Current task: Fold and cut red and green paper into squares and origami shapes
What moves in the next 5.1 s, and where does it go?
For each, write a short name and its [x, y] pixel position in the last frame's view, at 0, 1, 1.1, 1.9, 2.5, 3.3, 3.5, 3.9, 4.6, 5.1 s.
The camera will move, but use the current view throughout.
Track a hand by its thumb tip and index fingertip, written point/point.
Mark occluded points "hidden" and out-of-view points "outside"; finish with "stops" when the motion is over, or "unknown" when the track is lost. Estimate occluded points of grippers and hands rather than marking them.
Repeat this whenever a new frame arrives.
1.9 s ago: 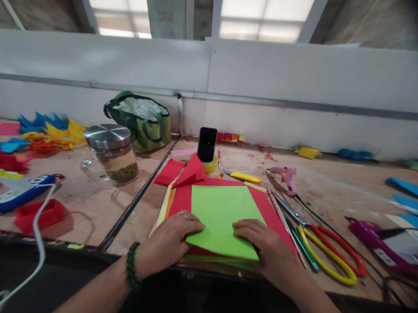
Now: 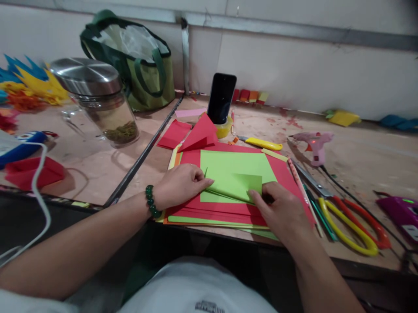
left hand: [212, 180]/[196, 189] [209, 185]/[196, 189] [209, 185]/[196, 189] [209, 186]/[202, 182] [217, 197]/[220, 194] [193, 203]/[207, 197] [205, 208]/[208, 201] [232, 224]/[234, 193] [215, 212]/[220, 200] [224, 223]/[220, 205]
right hand: [253, 189]/[264, 203] [256, 196]/[261, 208] [255, 196]/[260, 207] [255, 197]/[264, 208] [231, 208]/[226, 202] [277, 218]/[254, 210] [287, 212]/[272, 220] [255, 209]/[240, 199] [288, 224]/[264, 213] [244, 214]/[234, 208]

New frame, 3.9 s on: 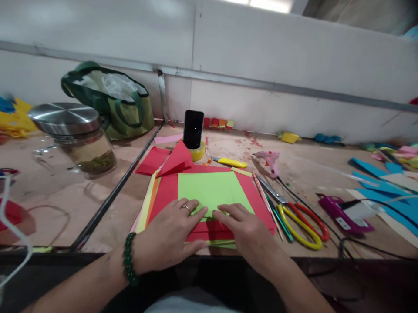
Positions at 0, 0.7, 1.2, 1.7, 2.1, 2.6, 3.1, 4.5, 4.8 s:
green paper folded into a triangle: [209, 197] [211, 199] [211, 198] [210, 197] [212, 199] [219, 202] [215, 205] [223, 216] [223, 217]
green-handled cutting tool: [281, 219] [281, 219] [281, 219] [281, 219] [281, 219] [281, 219] [278, 211] [270, 256] [270, 257]
left hand: [206, 241]/[208, 211] [191, 232]/[196, 219] [200, 242]/[196, 224] [208, 252]/[207, 216] [186, 247]/[181, 216] [213, 213]/[215, 188] [215, 216]/[213, 197] [227, 227]/[240, 214] [228, 227]/[240, 214]
right hand: [225, 223]/[212, 215] [252, 232]/[234, 225] [218, 229]/[209, 225] [218, 230]/[213, 219] [251, 234]/[234, 226] [285, 224]/[287, 226] [285, 219]/[284, 222] [278, 265]/[268, 255] [280, 266]/[270, 258]

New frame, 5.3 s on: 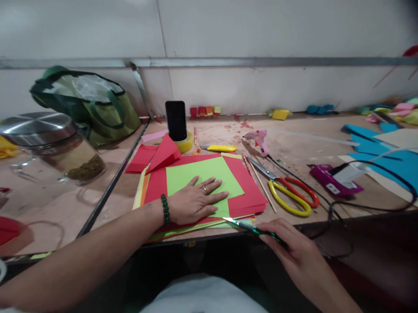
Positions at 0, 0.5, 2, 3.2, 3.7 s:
green-handled cutting tool: [252, 229] [249, 228] [239, 222] [213, 225] [211, 225]
right hand: [262, 235]/[253, 229] [260, 233]/[252, 227] [253, 226]/[245, 221] [231, 227]/[224, 225] [227, 228]/[220, 224]

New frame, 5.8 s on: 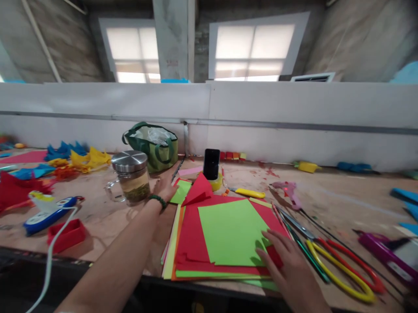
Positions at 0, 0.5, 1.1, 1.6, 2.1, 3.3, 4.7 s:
green paper folded into a triangle: [234, 238] [232, 238] [243, 237] [246, 238] [244, 238] [199, 189] [227, 210]
large green paper sheet: [230, 228] [230, 228] [230, 228] [230, 228] [244, 227] hidden [304, 227]
red paper triangle: [199, 189] [199, 189] [199, 189] [199, 189] [199, 189] [209, 188] [221, 188]
right hand: [260, 249]/[261, 234] [256, 253]/[259, 238] [257, 252]/[259, 237] [268, 235]/[271, 228] [266, 235]/[271, 236] unknown

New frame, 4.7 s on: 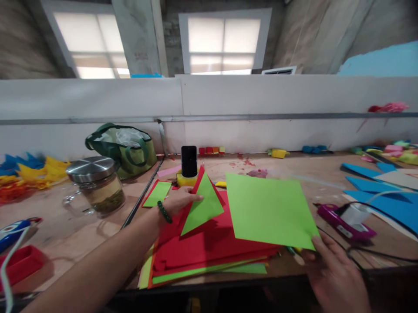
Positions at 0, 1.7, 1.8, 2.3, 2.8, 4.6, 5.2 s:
green paper folded into a triangle: [204, 205] [213, 179] [211, 179] [191, 201] [209, 219] stops
large green paper sheet: [269, 210] [225, 229] stops
red paper triangle: [196, 184] [188, 192] [188, 192] [184, 204] [184, 192] [200, 189] [197, 195]
red paper triangle: [188, 210] [158, 213] [158, 212] [149, 221] [154, 210] [156, 211] [160, 214]
left hand: [207, 199]/[206, 197] [180, 185]/[185, 185] [181, 185]/[184, 185] [189, 189]/[192, 189] [183, 180]/[183, 182] [193, 198]/[190, 202] [192, 194]/[187, 201]
right hand: [312, 237]/[308, 228] [230, 180]/[232, 178] [228, 180]/[230, 177] [207, 195]/[212, 191] [217, 193]/[219, 188] [216, 183]/[214, 191] [206, 198]/[210, 197]

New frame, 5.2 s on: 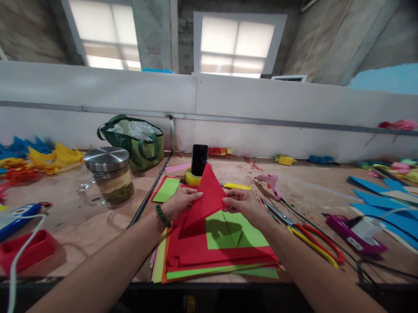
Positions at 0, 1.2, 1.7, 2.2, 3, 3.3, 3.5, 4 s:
green paper folded into a triangle: [234, 225] [234, 225] [242, 217] [245, 218] [253, 207] [255, 191] [252, 197] [257, 188]
red paper triangle: [209, 195] [258, 188] [277, 202] [271, 218] [239, 209] [243, 210] [245, 212] [250, 208]
red paper triangle: [195, 211] [189, 196] [196, 197] stops
left hand: [207, 193]/[200, 200] [185, 198]/[184, 187] [222, 205]/[209, 210] [237, 219]/[231, 197] [243, 203]/[241, 200] [248, 208]/[244, 208] [244, 204]/[239, 211] unknown
right hand: [221, 199]/[224, 198] [275, 195]/[277, 192] [295, 206]/[294, 201] [291, 218]/[287, 213] [258, 209]/[256, 207] [256, 210]/[254, 203] [255, 212]/[254, 215] [257, 212]/[257, 216]

